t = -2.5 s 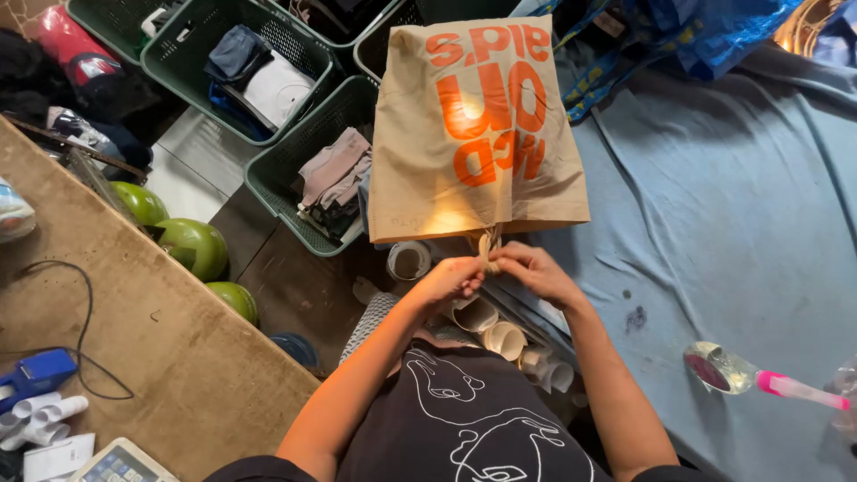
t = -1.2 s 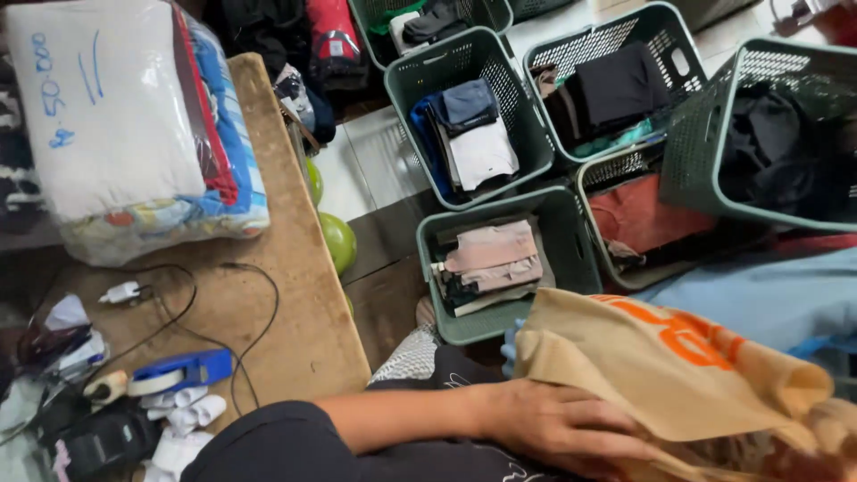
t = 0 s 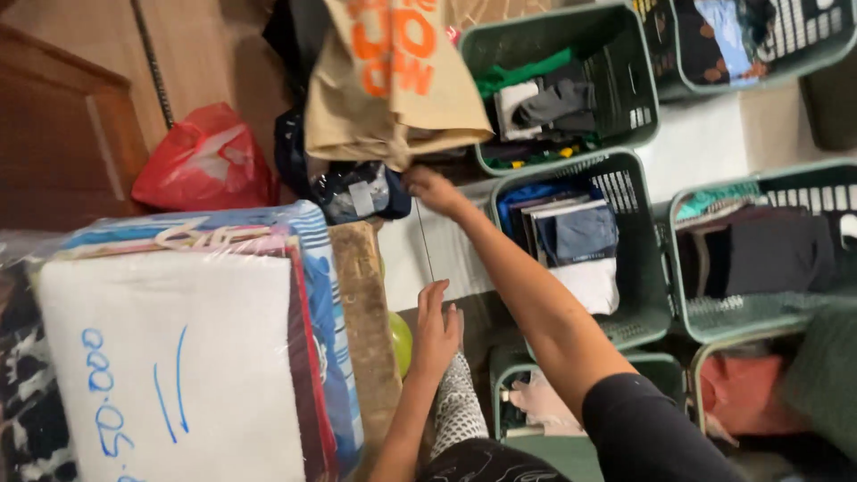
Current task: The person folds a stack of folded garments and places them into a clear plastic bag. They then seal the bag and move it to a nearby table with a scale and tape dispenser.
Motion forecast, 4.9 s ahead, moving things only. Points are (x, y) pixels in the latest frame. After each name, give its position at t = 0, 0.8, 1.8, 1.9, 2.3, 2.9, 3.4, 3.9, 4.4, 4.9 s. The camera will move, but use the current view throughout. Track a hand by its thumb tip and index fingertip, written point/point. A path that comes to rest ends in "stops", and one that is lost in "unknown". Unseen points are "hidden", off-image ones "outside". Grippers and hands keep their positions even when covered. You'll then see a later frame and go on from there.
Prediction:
tan McDonald's bag with orange lettering: (391, 70) (428, 170) stops
stack of folded clothes: (542, 402) (542, 402) (549, 390) (549, 395) (539, 388) (581, 445) outside outside outside outside
narrow dusty-pink socks: (573, 404) (573, 404) (545, 391) (545, 394) (536, 389) (587, 456) outside outside outside outside
left hand: (453, 307)/(448, 283) (511, 433)/(517, 419) (541, 340)/(539, 335) (550, 335)/(546, 328) (541, 350)/(537, 343) (602, 399)/(590, 396) outside outside outside outside
right hand: (408, 190)/(407, 188) (638, 472)/(631, 471) (548, 415)/(542, 412) (551, 413)/(544, 409) (543, 424)/(537, 424) outside/(581, 481) outside outside outside outside

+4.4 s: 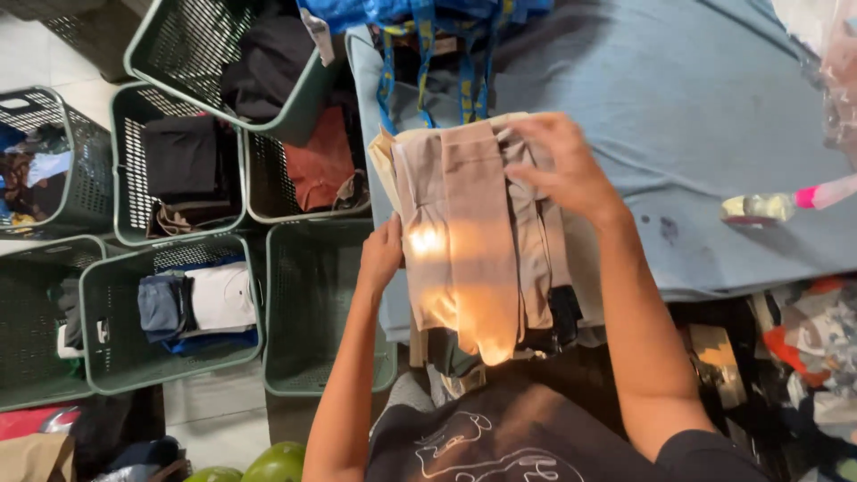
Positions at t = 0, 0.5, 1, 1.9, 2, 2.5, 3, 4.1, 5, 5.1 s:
narrow dusty-pink socks: (479, 238) (482, 248) (572, 166) (480, 192) (483, 182) (490, 203) stops
clear spray bottle with pink nozzle: (783, 202) (783, 202) (783, 202) (783, 202) (783, 202) (783, 202) (733, 251) (547, 411) (530, 387) (533, 386)
left hand: (397, 220)/(407, 238) (431, 242)/(391, 194) (491, 205)/(508, 165) (437, 234)/(433, 200) (453, 240)/(440, 205) (401, 250)/(386, 221) (400, 302)/(388, 296) (347, 329)/(372, 317) (452, 328)/(447, 324) (457, 327)/(459, 327)
right hand: (514, 171)/(522, 124) (472, 189)/(478, 152) (734, 165)/(733, 163) (476, 195)/(491, 158) (468, 198)/(486, 154) (714, 192)/(752, 205) (748, 225)/(751, 215) (542, 382)/(545, 372) (540, 352)/(549, 326) (551, 360)/(556, 337)

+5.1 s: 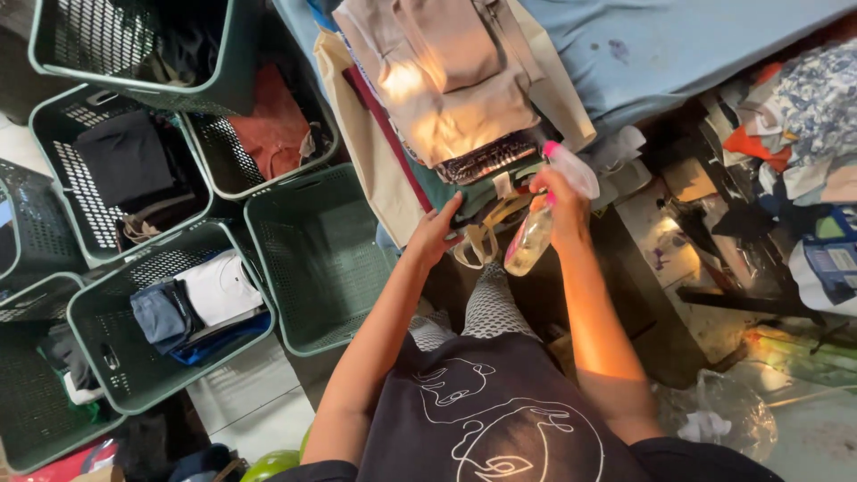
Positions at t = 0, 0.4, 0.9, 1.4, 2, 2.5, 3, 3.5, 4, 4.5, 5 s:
stack of folded clothes: (449, 87) (450, 79) (454, 78) (455, 95) (452, 76) (443, 91) (442, 87) (440, 75) (442, 77) (434, 98) (429, 125)
clear spray bottle with pink nozzle: (541, 214) (483, 264) (514, 249) (502, 212) (507, 228) (518, 229) (518, 263) (469, 261) (495, 233) (589, 189) (546, 47)
left hand: (456, 199)/(457, 208) (459, 173)/(475, 178) (462, 179)/(478, 175) (438, 194)/(429, 181) (447, 128)/(469, 130) (442, 203)/(430, 198) (462, 175)/(476, 172) (463, 157)/(486, 153) (464, 167)/(488, 168) (353, 187)/(352, 183) (375, 13)/(378, 34)
right hand: (550, 171)/(548, 156) (484, 230)/(479, 229) (540, 214)/(540, 206) (487, 173)/(487, 164) (509, 194)/(513, 177) (537, 188)/(530, 193) (535, 227)/(539, 212) (480, 210)/(472, 198) (526, 196)/(514, 192) (576, 147)/(573, 156) (497, 16)/(504, 30)

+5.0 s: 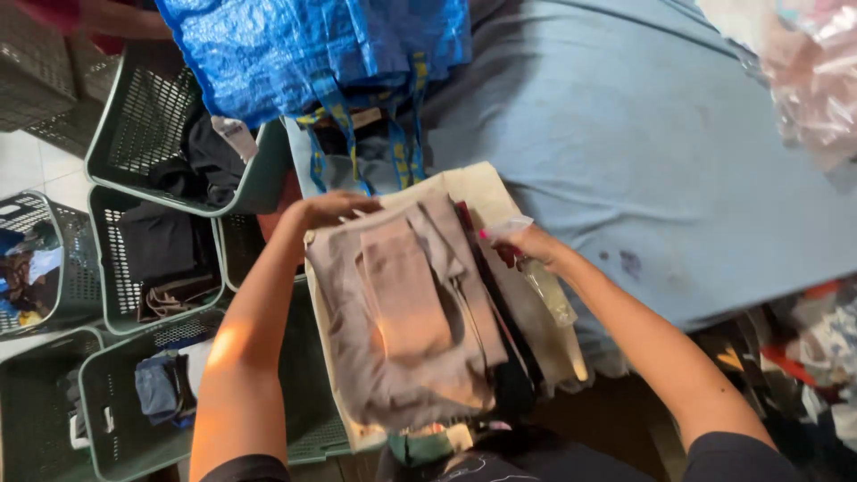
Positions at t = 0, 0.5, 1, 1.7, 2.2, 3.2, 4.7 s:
stack of folded clothes: (412, 308) (423, 333) (438, 313) (433, 315) (432, 314) (430, 319) (417, 295)
clear spray bottle with pink nozzle: (538, 272) (502, 175) (466, 188) (458, 182) (456, 197) (555, 231) (513, 470)
left hand: (374, 199)/(380, 206) (412, 234)/(420, 229) (433, 244)/(439, 223) (443, 270)/(431, 237) (431, 322)/(456, 244) (463, 316)/(432, 248) (338, 426)/(335, 364)
right hand: (491, 231)/(498, 242) (456, 169)/(461, 184) (427, 207)/(424, 215) (433, 210)/(444, 212) (434, 226)/(445, 219) (506, 227)/(514, 234) (509, 430)/(509, 407)

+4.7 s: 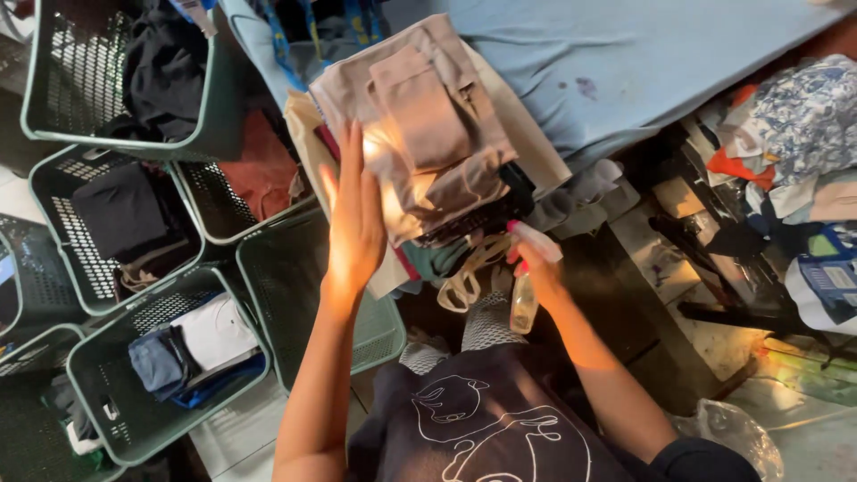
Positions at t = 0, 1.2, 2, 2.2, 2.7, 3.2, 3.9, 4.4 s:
clear spray bottle with pink nozzle: (528, 278) outside stops
clear plastic bag: hidden hidden hidden hidden outside outside (471, 59) (312, 96)
left hand: (370, 175)/(353, 128) (411, 73)/(386, 48) (424, 157)/(386, 104) (432, 169)/(407, 115) (529, 89)/(522, 26) (605, 47)/(595, 7) (352, 47)/(356, 39) (227, 157)/(236, 155)
right hand: (516, 238)/(511, 226) (601, 137)/(597, 148) (519, 224)/(517, 225) (513, 231)/(513, 233) outside outside outside outside

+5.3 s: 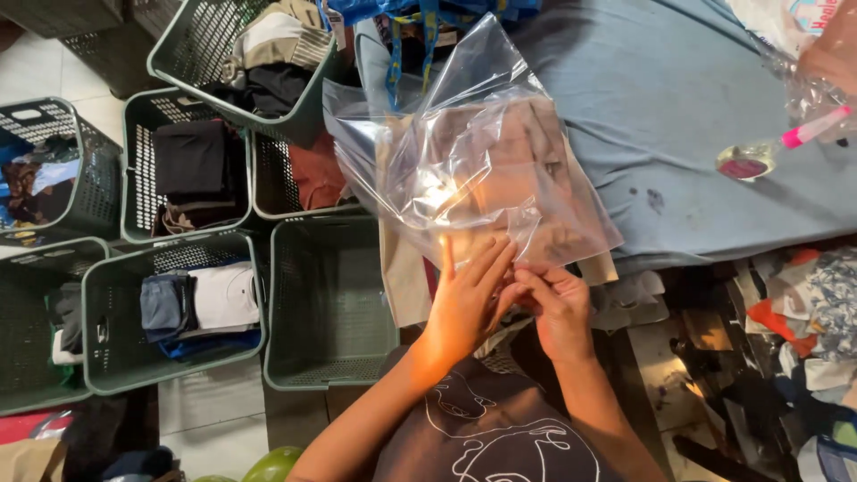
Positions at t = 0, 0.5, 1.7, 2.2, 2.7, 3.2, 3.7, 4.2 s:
stack of folded clothes: (489, 201) (489, 201) (489, 201) (489, 201) (489, 201) (496, 213) (499, 222) (495, 195)
clear plastic bag: (462, 167) (461, 168) (437, 6) (476, 5) (449, 45) (454, 42) (459, 53) (452, 45)
left hand: (507, 286)/(504, 245) (399, 164)/(407, 161) (322, 10)/(302, 8) (375, 99)/(388, 102) (390, 163)/(395, 183) (394, 149)/(405, 151) (410, 186)/(418, 177) (398, 175)/(401, 162)
right hand: (528, 274)/(522, 267) (546, 266)/(551, 278) outside (562, 86)/(562, 82) (514, 134)/(505, 142) (519, 119)/(506, 138) (529, 165)/(516, 175) (553, 148)/(553, 143)

